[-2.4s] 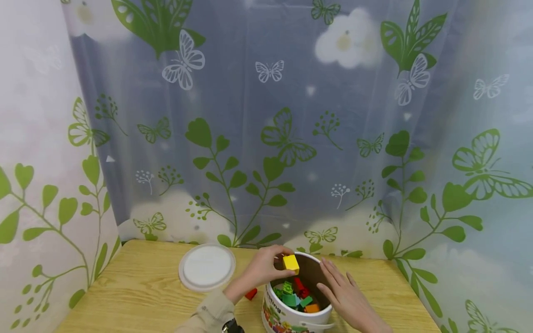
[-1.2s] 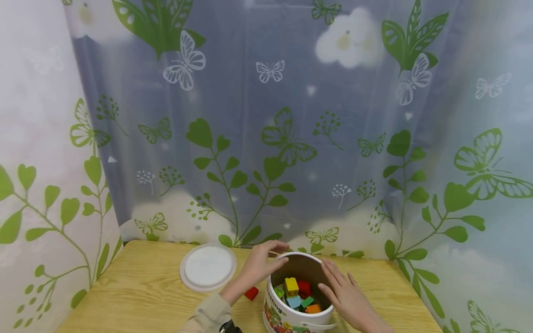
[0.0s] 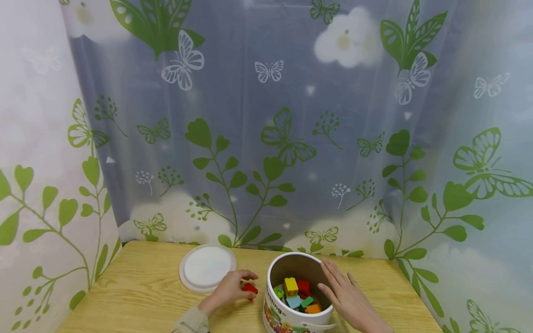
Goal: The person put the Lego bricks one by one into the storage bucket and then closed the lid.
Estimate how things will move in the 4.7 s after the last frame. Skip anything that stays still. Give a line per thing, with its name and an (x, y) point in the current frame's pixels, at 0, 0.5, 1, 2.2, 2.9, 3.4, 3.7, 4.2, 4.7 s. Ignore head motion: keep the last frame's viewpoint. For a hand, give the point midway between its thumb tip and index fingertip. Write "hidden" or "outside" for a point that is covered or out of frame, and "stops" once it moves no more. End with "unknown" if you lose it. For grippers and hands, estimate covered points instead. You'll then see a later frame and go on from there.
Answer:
red Lego brick: (250, 290) (248, 293) (246, 285) (271, 264) (303, 273) (304, 278) (286, 301) stops
left hand: (258, 280) (255, 289) (254, 281) (279, 258) (307, 269) (309, 273) (309, 267) (299, 259) (277, 253)

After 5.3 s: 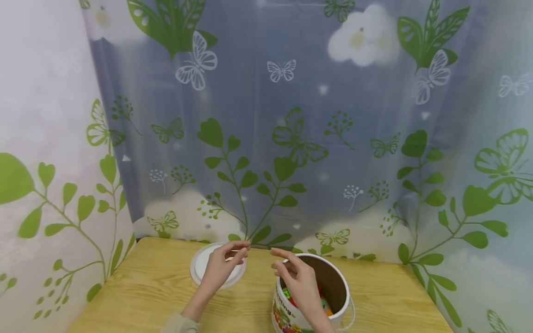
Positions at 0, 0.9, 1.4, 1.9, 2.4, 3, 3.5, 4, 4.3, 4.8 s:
round white bucket lid: (217, 265) (217, 265) (217, 266) (213, 276) (207, 293) (204, 305) (204, 292) (207, 278) (218, 272) (248, 263)
left hand: (250, 242) (195, 259) (196, 265) (190, 272) (184, 283) (182, 290) (180, 274) (183, 258) (193, 252) (219, 242)
right hand: (272, 250) (245, 267) (250, 274) (252, 275) (247, 280) (238, 291) (239, 279) (245, 266) (256, 260) (283, 252)

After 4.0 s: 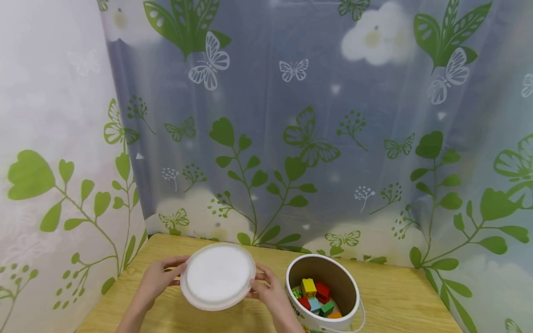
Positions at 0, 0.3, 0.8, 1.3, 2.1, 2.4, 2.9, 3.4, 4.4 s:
round white bucket lid: (217, 276) (229, 270) (258, 262) (285, 267) (298, 267) (299, 254) (300, 258) (305, 264) (322, 283)
left hand: (193, 256) (203, 250) (229, 240) (253, 244) (263, 249) (263, 242) (266, 238) (271, 242) (291, 259)
right hand: (254, 265) (265, 259) (292, 252) (318, 258) (330, 263) (334, 259) (335, 254) (339, 258) (355, 277)

